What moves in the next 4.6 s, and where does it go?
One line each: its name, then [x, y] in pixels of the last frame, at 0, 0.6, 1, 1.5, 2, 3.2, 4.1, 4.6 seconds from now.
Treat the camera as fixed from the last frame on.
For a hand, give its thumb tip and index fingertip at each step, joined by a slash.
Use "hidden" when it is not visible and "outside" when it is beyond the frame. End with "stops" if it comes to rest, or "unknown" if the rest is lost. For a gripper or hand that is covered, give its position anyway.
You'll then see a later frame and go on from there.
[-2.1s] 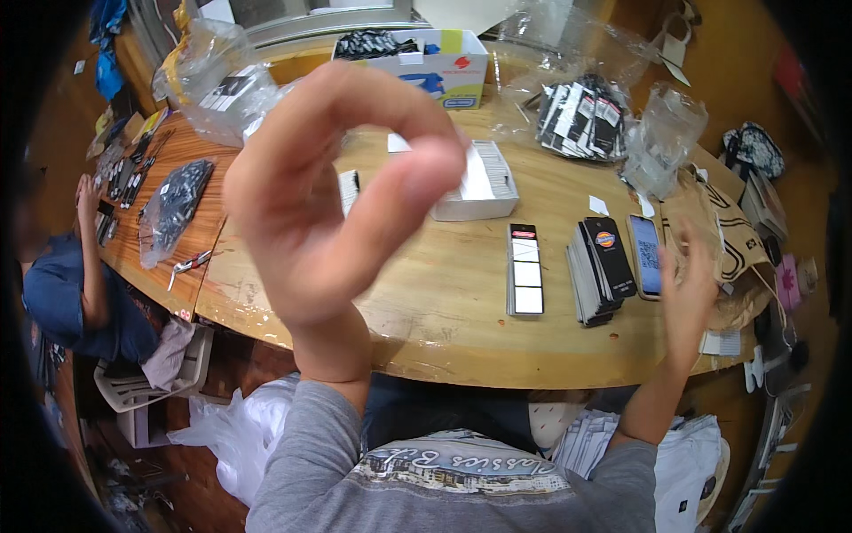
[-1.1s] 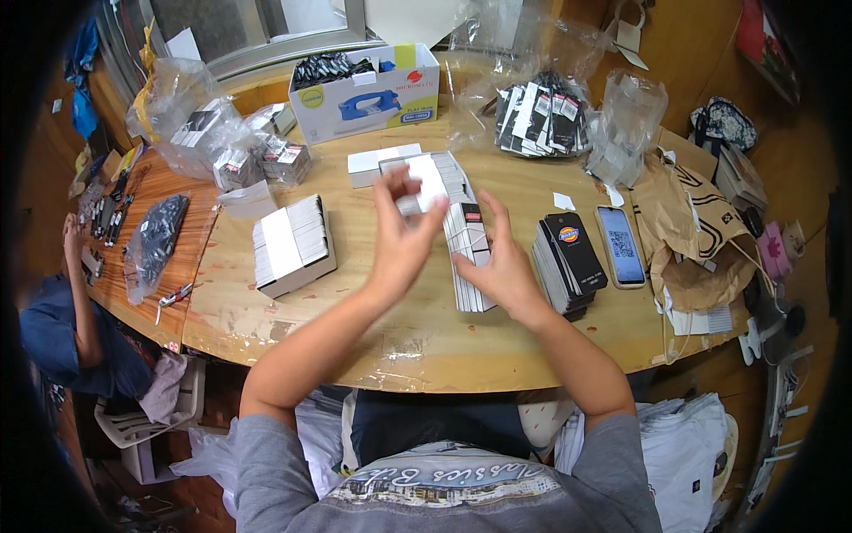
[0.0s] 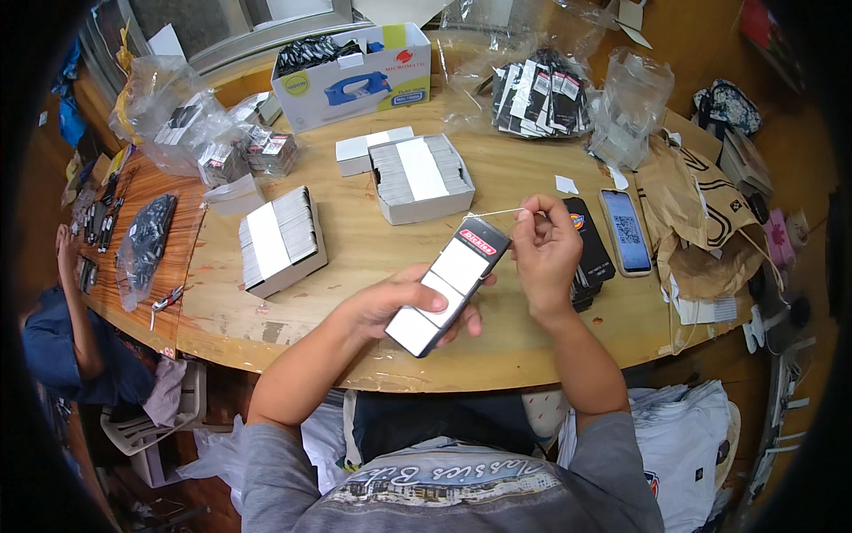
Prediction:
stack of long white-panel tags: [447, 286] [447, 267] [461, 279] [466, 281] [466, 281] [428, 273] [428, 284] [428, 284]
rubber band: [494, 213] [492, 221] [490, 228] [488, 235] [488, 235] hidden hidden hidden
stack of black Dickies tags: [588, 243] [588, 243] [588, 243] [588, 243] [573, 231] [493, 249] [480, 260] [488, 260]
left hand: [443, 304]/[487, 277] [462, 283]/[450, 238] [437, 248]/[396, 233] [417, 243]/[387, 220] [425, 246]/[395, 225] [409, 232]/[391, 224] [231, 138]/[229, 112] [245, 148]/[238, 132]
right hand: [518, 216]/[521, 212] [466, 250]/[473, 202] [450, 270]/[469, 210] [549, 243]/[597, 176] [568, 255]/[592, 188] [493, 272]/[505, 203] [490, 291]/[488, 217] [511, 308]/[510, 244]

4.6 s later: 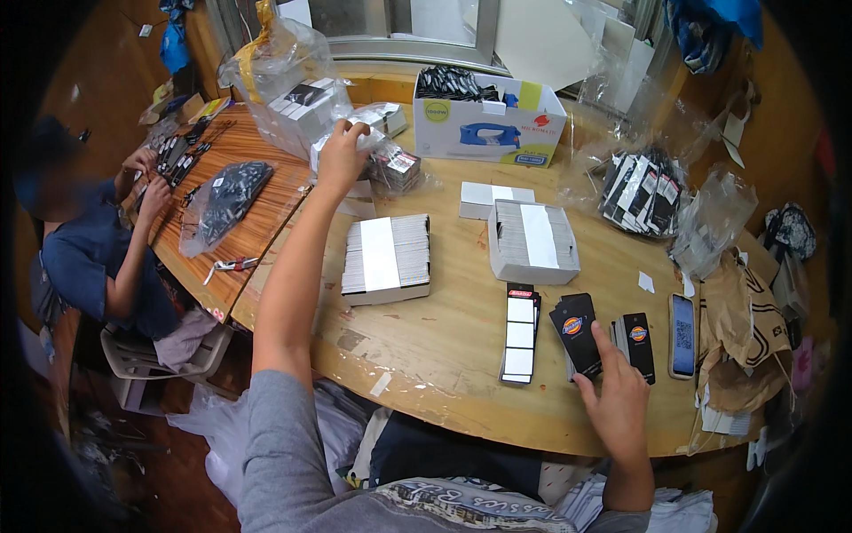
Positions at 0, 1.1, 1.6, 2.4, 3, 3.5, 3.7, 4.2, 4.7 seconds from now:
clear plastic bag of tag bundles: [711, 223] [711, 223] [701, 220] [684, 204] [683, 256] [648, 267] [648, 279] [637, 295] [635, 302]
left hand: [367, 151]/[366, 132] [472, 228]/[494, 217] [442, 230]/[465, 226] [565, 211]/[620, 224] [561, 253]/[553, 194] [572, 293]/[547, 196] [580, 315]/[558, 210] [570, 372]/[541, 207] [588, 366]/[546, 213]
right hand: [581, 380]/[601, 327] [632, 375]/[635, 363] [694, 240]/[709, 225] [803, 189]/[785, 188] [751, 265]/[731, 229] [662, 289]/[647, 206] [633, 311]/[617, 263] [600, 335]/[609, 271] [597, 358]/[614, 228]

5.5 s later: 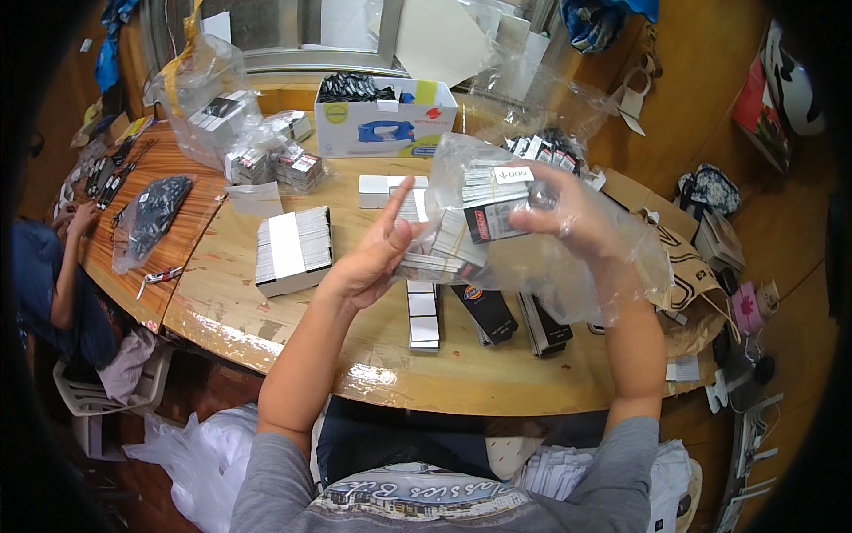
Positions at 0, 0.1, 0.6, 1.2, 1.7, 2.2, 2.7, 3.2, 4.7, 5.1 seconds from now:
stack of black Dickies tags: [546, 324] [546, 324] [546, 324] [546, 324] [546, 324] [546, 324] [546, 324] [546, 324] [546, 324] [529, 308]
clear plastic bag of tag bundles: [519, 229] [538, 229] [440, 130] [401, 141] stops
bundle of small barcode tags: [497, 216] [479, 217] [597, 166] [498, 238] [497, 245] [453, 216] [454, 223] [470, 258] [501, 256] [501, 256]
bundle of small barcode tags: [490, 179] [475, 184] [584, 116] [509, 213] [509, 223] stops
left hand: [416, 221]/[425, 186] [418, 195]/[448, 193] [331, 169]/[354, 163] [338, 117]/[300, 103] [384, 188]/[380, 153] [455, 231]/[455, 208] [448, 228]/[460, 219] [467, 258]/[460, 232] [405, 304]/[402, 257] [403, 303]/[404, 259]
right hand: [509, 228]/[494, 179] [500, 231]/[485, 169] [616, 188]/[595, 109] [504, 244]/[507, 215] [504, 266]/[498, 224] [466, 223]/[486, 186] [488, 231]/[492, 216] [552, 198]/[554, 193] [525, 249]/[542, 220] [517, 315]/[538, 264]

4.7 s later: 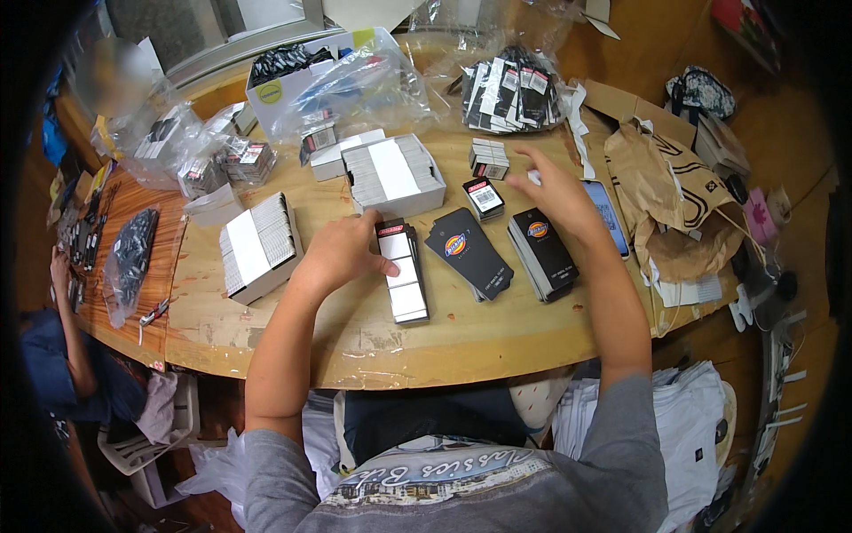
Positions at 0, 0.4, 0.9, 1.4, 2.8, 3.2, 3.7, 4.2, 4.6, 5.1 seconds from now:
stack of black Dickies tags: [543, 252] [525, 251] [515, 255] stops
plastic bag of black string fasteners: [129, 261] [129, 261] [129, 261] [136, 259] [157, 246] [154, 246] [142, 240] [139, 240] [143, 244] [139, 247]
bunch of black string fasteners: hidden hidden hidden hidden hidden hidden [127, 236] [119, 232] [116, 220] [101, 210]
left hand: [388, 273]/[375, 222] [386, 272]/[378, 223] [173, 219]/[158, 215] [148, 225]/[141, 225] [168, 270]/[165, 245] [163, 261]/[161, 241] [115, 244]/[112, 224] [112, 235]/[106, 220] [105, 214]/[97, 201] [82, 206]/[75, 192]
right hand: [510, 184]/[523, 148] [514, 259]/[528, 198] [557, 216]/[578, 170] [563, 211]/[579, 177] [557, 225]/[568, 189] [551, 230]/[559, 192] [554, 230]/[561, 197] stops

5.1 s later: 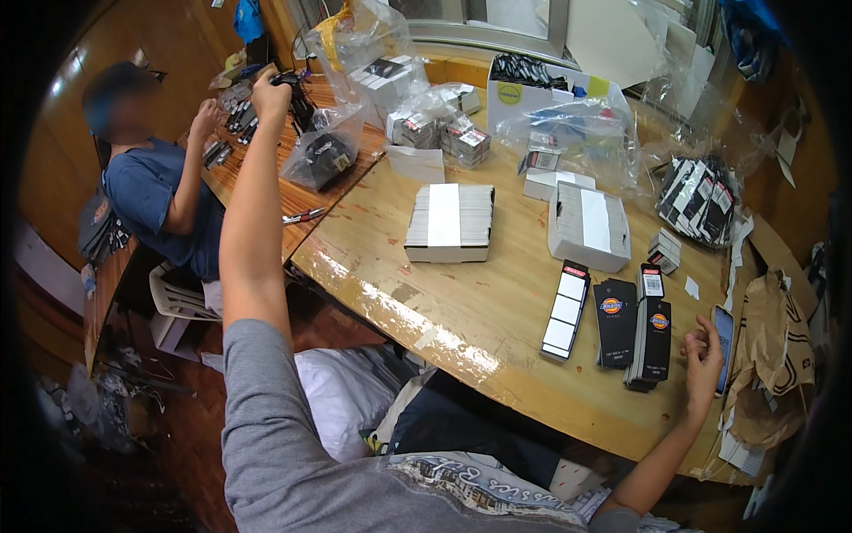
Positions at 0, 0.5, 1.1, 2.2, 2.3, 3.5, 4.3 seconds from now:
plastic bag of black string fasteners: [324, 153] [333, 155] [345, 159] stops
bunch of black string fasteners: [297, 101] [300, 85] [326, 21] [713, 313] stops
set of assorted hang tags: hidden hidden hidden hidden hidden [570, 284] [626, 248]
left hand: [279, 86]/[277, 71] [276, 51]/[278, 42] outside [707, 254]/[730, 250] [707, 243]/[728, 237] [579, 257]/[578, 237] [636, 221]/[635, 203]
right hand: [689, 336]/[699, 318] [694, 335]/[704, 319] [701, 343]/[712, 324] [742, 355]/[746, 348] [740, 354]/[744, 347] [616, 334]/[600, 280] [664, 234]/[666, 212]

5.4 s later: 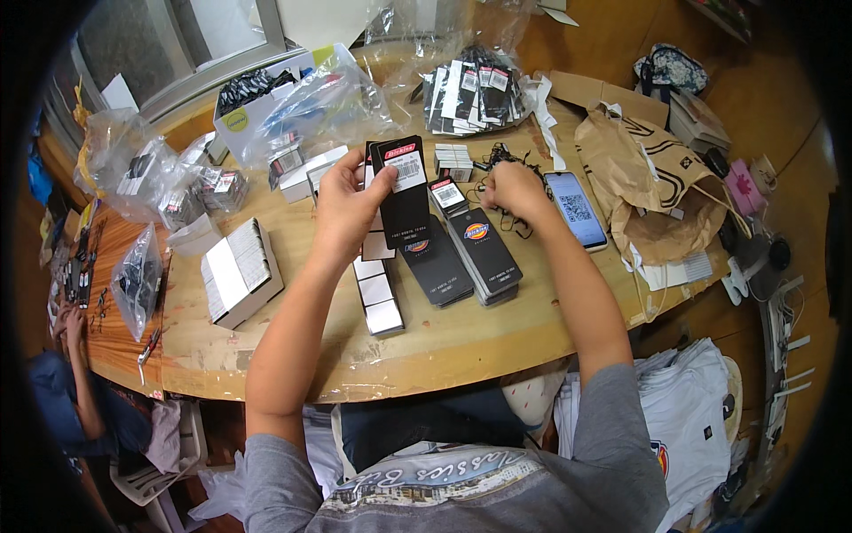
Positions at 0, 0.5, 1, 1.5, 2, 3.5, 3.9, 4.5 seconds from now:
set of assorted hang tags: [399, 191] [443, 228] [410, 204] [386, 179] [384, 163] [404, 164] [394, 159] [402, 172]
left hand: [398, 170]/[395, 154] [443, 207]/[448, 189] [412, 185]/[414, 171] [383, 159]/[378, 149] [393, 163]/[381, 143] [406, 182]/[408, 149] [384, 168]/[379, 135] [374, 165]/[392, 133]
right hand: [487, 196]/[493, 191] [461, 179]/[456, 169] [530, 115]/[524, 111] [477, 118]/[469, 111] [420, 151]/[425, 140] [429, 150]/[436, 146] stops

